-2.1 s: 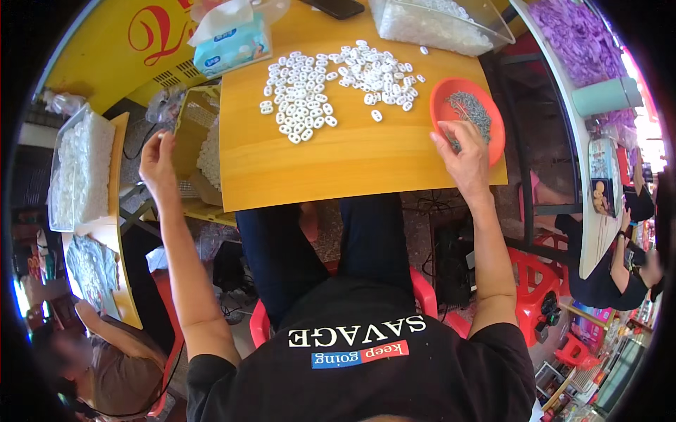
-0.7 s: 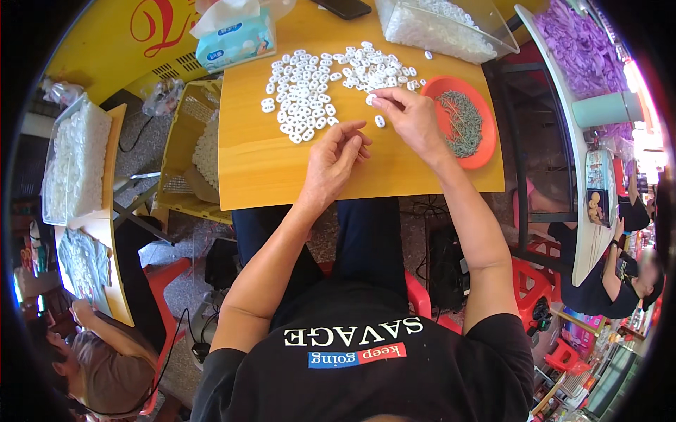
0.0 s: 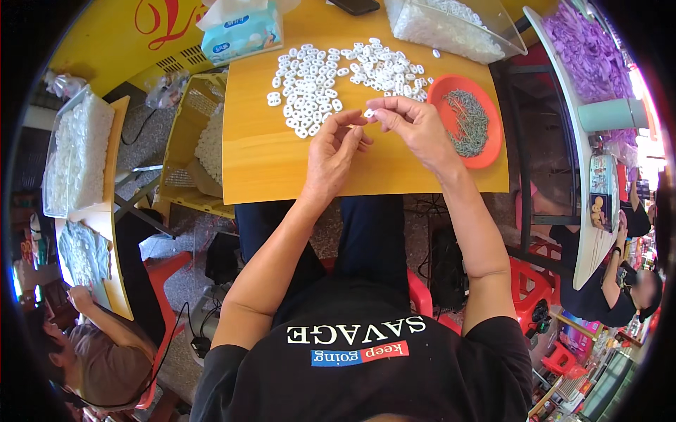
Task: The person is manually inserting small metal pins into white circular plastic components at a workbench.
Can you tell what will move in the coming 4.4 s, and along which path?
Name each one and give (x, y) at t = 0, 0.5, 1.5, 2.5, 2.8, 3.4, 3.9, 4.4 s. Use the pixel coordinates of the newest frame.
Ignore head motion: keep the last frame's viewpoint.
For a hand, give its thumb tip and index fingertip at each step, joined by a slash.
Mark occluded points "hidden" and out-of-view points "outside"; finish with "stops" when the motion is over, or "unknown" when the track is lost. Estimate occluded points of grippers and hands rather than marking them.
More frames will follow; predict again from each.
small white plastic insert: (369, 113) (361, 122) (361, 132) hidden hidden (364, 133) (366, 129) (369, 130)
left hand: (359, 128)/(362, 113) (358, 126)/(359, 127) (357, 133)/(357, 132) unknown
right hand: (380, 111)/(372, 106) (370, 124)/(372, 122) (465, 115)/(466, 111) (451, 107)/(449, 102) (453, 103)/(453, 100) (442, 106)/(446, 105) (397, 120)/(391, 114) (381, 125)/(374, 126)

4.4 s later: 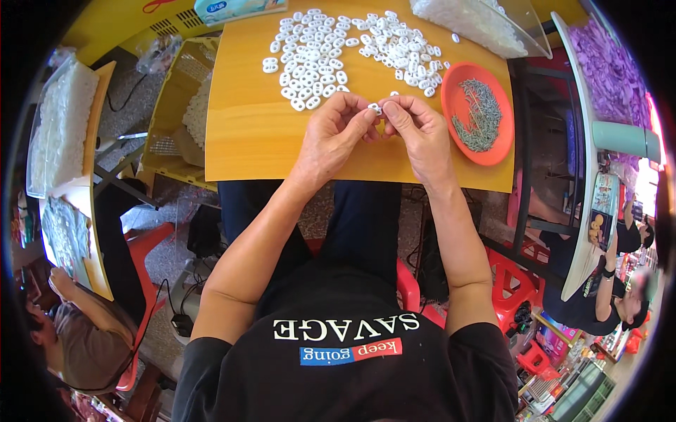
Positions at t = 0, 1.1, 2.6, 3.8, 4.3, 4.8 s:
small white plastic insert: (375, 109) (370, 109) (368, 106) (369, 104) (369, 103) (364, 100)
white oval plastic shell: (394, 95) (394, 95) (394, 95) (394, 97) (385, 101) (374, 98)
right hand: (390, 105)/(381, 104) (380, 106)/(380, 111) (407, 101)/(405, 101) (405, 99)/(391, 88) (391, 105)/(385, 91) (380, 103)/(377, 90)

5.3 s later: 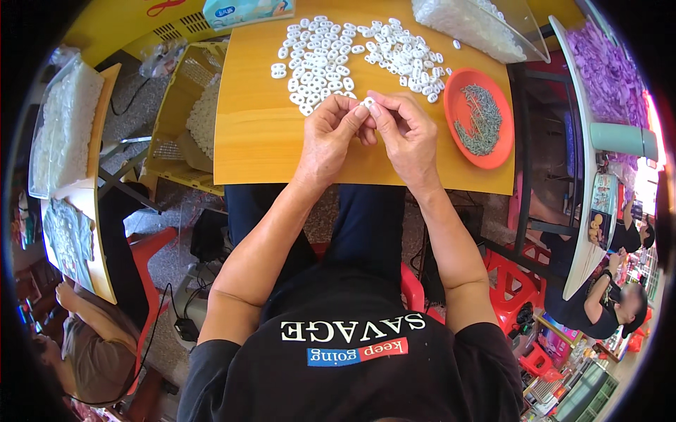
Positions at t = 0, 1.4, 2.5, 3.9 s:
small white plastic insert: (363, 104) (380, 125) (377, 124) hidden
white oval plastic shell: (370, 102) (406, 115) (386, 119) (388, 136)
left hand: (364, 105)/(364, 112) (376, 127)/(379, 132) (377, 127)/(377, 133) (391, 145)/(410, 142)
right hand: (377, 107)/(373, 95) (412, 116)/(403, 102) (392, 125)/(387, 110) (397, 145)/(406, 92)

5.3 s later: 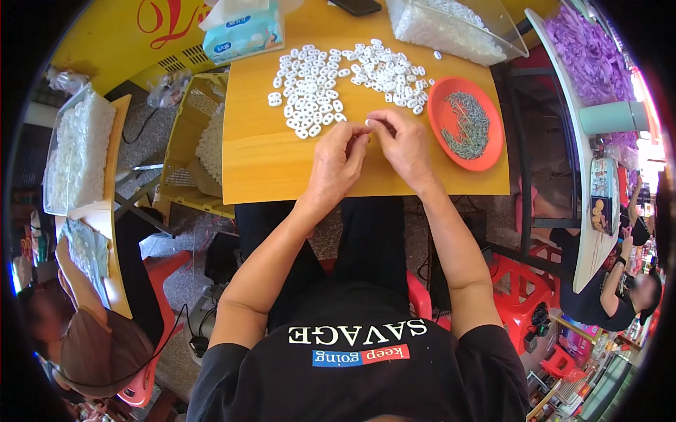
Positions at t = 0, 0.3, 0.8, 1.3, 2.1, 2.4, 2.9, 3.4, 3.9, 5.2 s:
small white plastic insert: hidden hidden hidden (359, 120) (360, 137) (362, 137) stops
left hand: (361, 137)/(363, 128) (360, 135)/(361, 126) (361, 136)/(364, 128) (354, 126)/(356, 120) (359, 139)/(358, 139) stops
right hand: (373, 122)/(373, 116) (365, 89)/(361, 84) (363, 99)/(365, 97) (369, 117)/(365, 112) (408, 122)/(412, 118) (464, 114)/(467, 112) (449, 113)/(454, 113) (450, 108)/(455, 107) (447, 111)/(451, 108) (452, 115)/(456, 114)

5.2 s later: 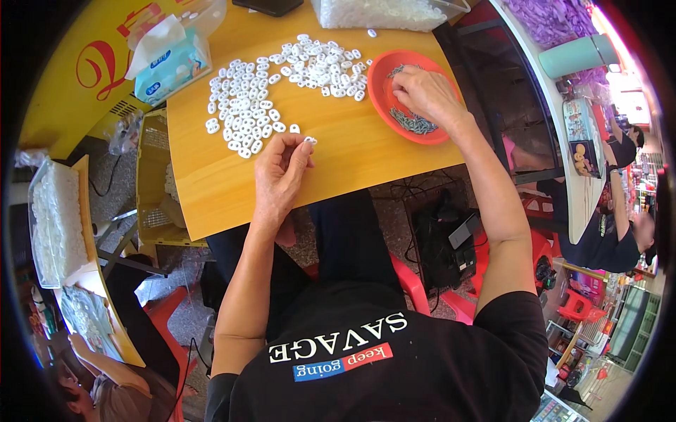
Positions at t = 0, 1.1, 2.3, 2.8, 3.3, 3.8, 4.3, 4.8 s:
small white plastic insert: (311, 140) (308, 137) (305, 138) (312, 146) (283, 132) (281, 129) (296, 133) (298, 132)
small metal pin: hidden (315, 138) (309, 140) (314, 146) (289, 134) (287, 130) (301, 135) (303, 133)
left hand: (307, 145)/(307, 144) (306, 140)/(308, 141) (305, 140)/(306, 143) (310, 149)/(308, 153) (281, 137)/(283, 138) (280, 134)/(283, 134) (293, 136)/(295, 137) (296, 135)/(298, 137)
right hand: (401, 91)/(404, 88) (313, 129)/(313, 132) (318, 136)/(321, 131) (321, 146)/(327, 143) (308, 132)/(311, 131) (303, 124)/(303, 121) (312, 121)/(299, 115) (312, 121)/(302, 112)

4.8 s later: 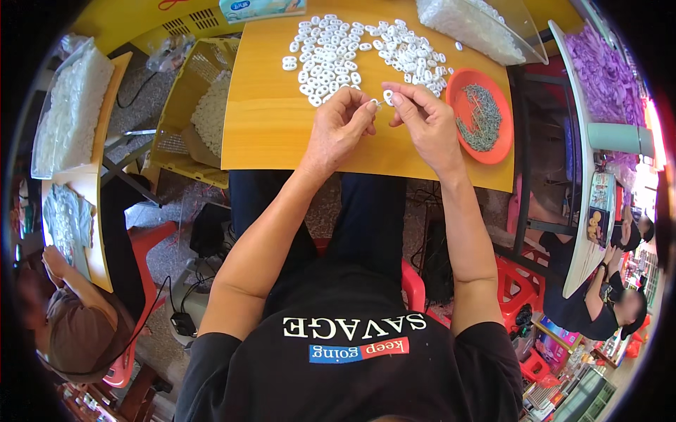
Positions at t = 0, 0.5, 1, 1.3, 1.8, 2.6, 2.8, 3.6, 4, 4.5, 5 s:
white oval plastic shell: (389, 97) (383, 98) (375, 98) (375, 95) (368, 100) hidden hidden hidden hidden hidden hidden
left hand: (373, 104)/(371, 108) (373, 102)/(371, 109) (371, 101)/(369, 109) (368, 99)/(369, 100) (368, 104)/(384, 100) (218, 70)/(200, 55) (309, 78)/(310, 59) (374, 102)/(381, 95) (374, 99)/(375, 98) (380, 111)/(378, 97) (375, 101)/(376, 99)
right hand: (396, 97)/(387, 87) (389, 99)/(385, 87) (381, 100)/(375, 91) (385, 97)/(381, 80) (379, 105)/(387, 68) (440, 83)/(441, 78) (412, 83)/(416, 79) (394, 81)/(399, 79) (386, 94)/(388, 91) (386, 99)/(381, 104) (462, 96)/(464, 96)

